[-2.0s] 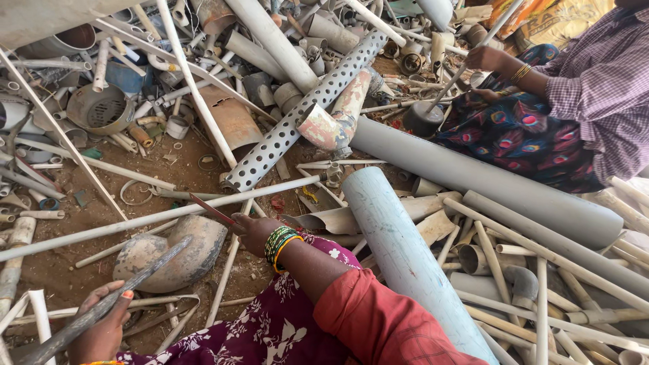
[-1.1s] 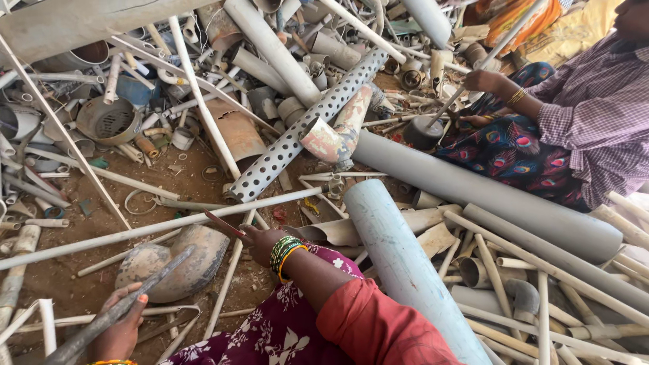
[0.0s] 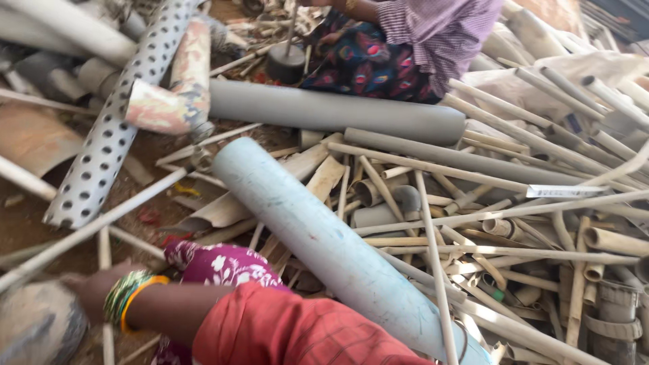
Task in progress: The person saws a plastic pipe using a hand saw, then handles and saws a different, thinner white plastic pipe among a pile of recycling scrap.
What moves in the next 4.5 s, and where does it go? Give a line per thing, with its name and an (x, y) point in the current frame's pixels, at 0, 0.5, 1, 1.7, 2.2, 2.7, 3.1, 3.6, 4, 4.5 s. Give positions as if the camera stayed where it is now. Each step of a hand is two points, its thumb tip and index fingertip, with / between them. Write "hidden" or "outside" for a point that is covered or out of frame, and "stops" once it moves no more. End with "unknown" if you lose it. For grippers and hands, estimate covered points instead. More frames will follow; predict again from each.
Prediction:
red saw blade: hidden outside (78, 271) (97, 280) (87, 312) (75, 333) (93, 320) (91, 310) (86, 315) (87, 315)
right hand: (92, 314)/(67, 278) (62, 341)/(44, 300) (127, 305)/(121, 280) (142, 306)/(132, 281) (139, 332)/(123, 308) (130, 353)/(107, 328) (125, 335)/(121, 323) (135, 331)/(120, 313) (117, 329)/(114, 313) (119, 327)/(115, 311)

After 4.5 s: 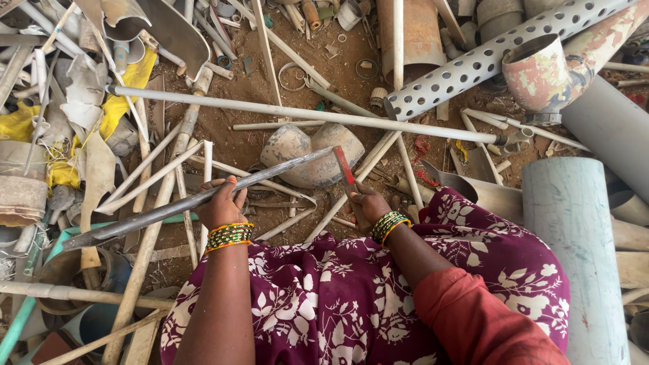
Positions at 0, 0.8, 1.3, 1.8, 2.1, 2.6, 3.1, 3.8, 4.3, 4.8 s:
red saw blade: (345, 168) (324, 183) (341, 169) (321, 179) (326, 180) (330, 178) (333, 173) (322, 171) (315, 171) (315, 167)
right hand: (355, 194)/(355, 181) (336, 214)/(336, 208) (343, 210)/(347, 192) (338, 219)/(337, 190) (336, 223)/(338, 194) (358, 218)/(344, 192) (356, 208)/(349, 191) (347, 208)/(339, 188) (329, 210)/(327, 183) (332, 205)/(331, 181)

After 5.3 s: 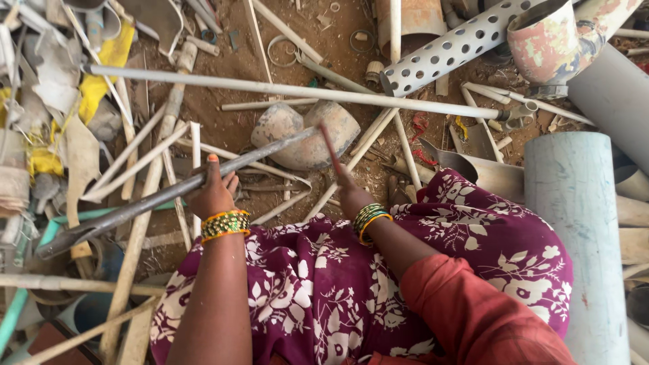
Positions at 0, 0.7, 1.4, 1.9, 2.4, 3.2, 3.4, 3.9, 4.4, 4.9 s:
dark gray narrow pipe: (180, 189) (178, 188) (192, 188) (191, 184) (194, 183) (197, 180) (195, 168) (221, 159) (226, 170) (207, 165)
red saw blade: (332, 152) (322, 147) (286, 159) (330, 156) (294, 170) (286, 202) (327, 156) (289, 162) (259, 165) hidden
left hand: (211, 155)/(207, 166) (212, 154)/(206, 166) (220, 157)/(222, 169) (210, 156)/(214, 167) (211, 157)/(223, 166) (222, 153)/(223, 158) (210, 151)/(210, 156) (200, 158)/(192, 161) (214, 161)/(204, 160) (183, 161)/(163, 162)
right hand: (334, 192)/(328, 162) (332, 190)/(325, 161) (324, 207)/(311, 177) (330, 201)/(326, 169) (322, 221)/(315, 179) (319, 238)/(306, 211) (343, 202)/(343, 177) (324, 203)/(308, 174) (297, 218)/(287, 189) (310, 217)/(294, 192)

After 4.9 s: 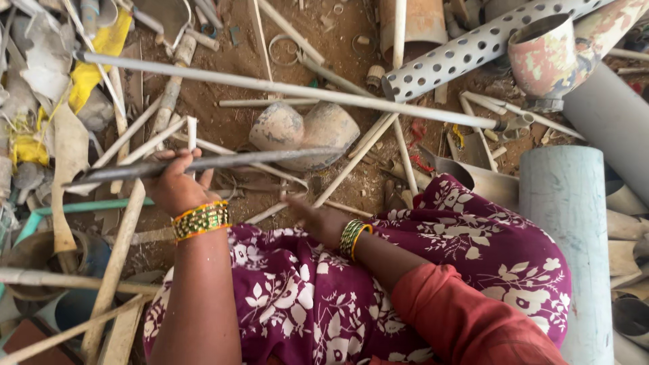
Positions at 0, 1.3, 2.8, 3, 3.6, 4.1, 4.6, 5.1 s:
dark gray narrow pipe: (208, 162) (186, 156) (179, 164) (182, 167) (176, 172) (171, 170) stops
red saw blade: hidden (271, 152) (262, 155) (330, 143) (322, 145) (321, 143) (321, 145) (291, 194)
left hand: (184, 158)/(163, 157) (160, 152)/(141, 157) (182, 151)/(177, 155) (187, 156)/(174, 157) (184, 157)/(178, 159) (177, 156)/(170, 159) (169, 155)/(158, 164) (166, 153)/(155, 167)
right hand: (309, 220)/(294, 193) (312, 202)/(304, 165) (313, 209)/(306, 173) (330, 186)/(330, 165) (329, 198)/(330, 167) (327, 193)/(332, 161) (320, 197)/(328, 165) (307, 218)/(304, 193)

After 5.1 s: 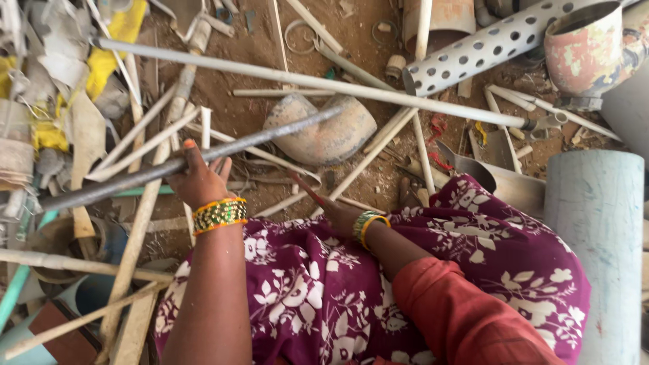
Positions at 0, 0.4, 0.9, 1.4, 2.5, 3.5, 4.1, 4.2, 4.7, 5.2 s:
dark gray narrow pipe: (189, 160) (196, 154) (206, 153) (197, 155) (188, 158) (187, 159) (189, 159) (192, 154) (198, 158) (201, 153)
red saw blade: (306, 189) (368, 133) (347, 153) (320, 147) (340, 148) (330, 149) (311, 154) (279, 157) (334, 145) (326, 150)
left hand: (187, 144)/(176, 156) (181, 140)/(172, 149) (186, 146)/(157, 150) (171, 146)/(140, 157) (165, 149)/(142, 157) (163, 149)/(141, 159) (170, 148)/(147, 158) (171, 148)/(144, 158) (176, 153)/(159, 157) (193, 147)/(179, 150)
right hand: (322, 214)/(320, 189) (369, 177)/(374, 167) (347, 194)/(349, 181) (344, 203)/(344, 187) (343, 201)/(349, 185) (336, 204)/(341, 187) (325, 216)/(325, 206) (323, 219)/(320, 205) (333, 206)/(339, 174) (321, 206)/(326, 181)

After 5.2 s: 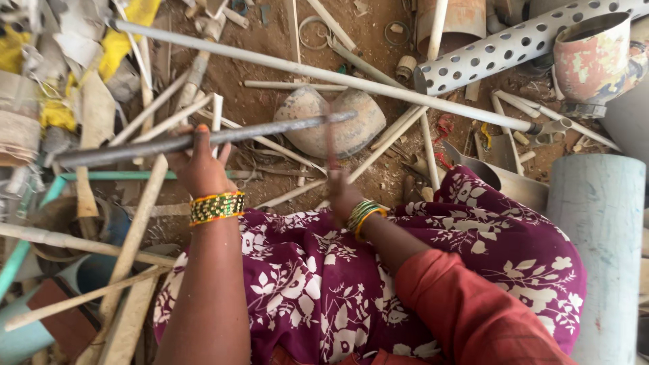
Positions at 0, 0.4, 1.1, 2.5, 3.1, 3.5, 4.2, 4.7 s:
dark gray narrow pipe: (207, 138) (198, 135) (186, 131) (208, 141) (214, 144) (213, 144) (211, 142) (198, 139)
red saw blade: (331, 142) (287, 131) hidden (404, 34) (341, 141) (327, 139) (356, 139) (333, 123)
left hand: (200, 132)/(186, 134) (196, 126)/(186, 126) (197, 117)/(185, 122) (206, 118)/(205, 131) (198, 119)/(200, 137) (200, 119)/(203, 132) (197, 119)/(195, 126) (197, 116)/(197, 120)
right hand: (324, 197)/(330, 173) (329, 184)/(331, 174) (465, 209)/(436, 201) (386, 152)/(394, 126) (341, 186)/(344, 171) (338, 195)/(341, 164) (345, 184)/(355, 164) (335, 179)/(346, 160)

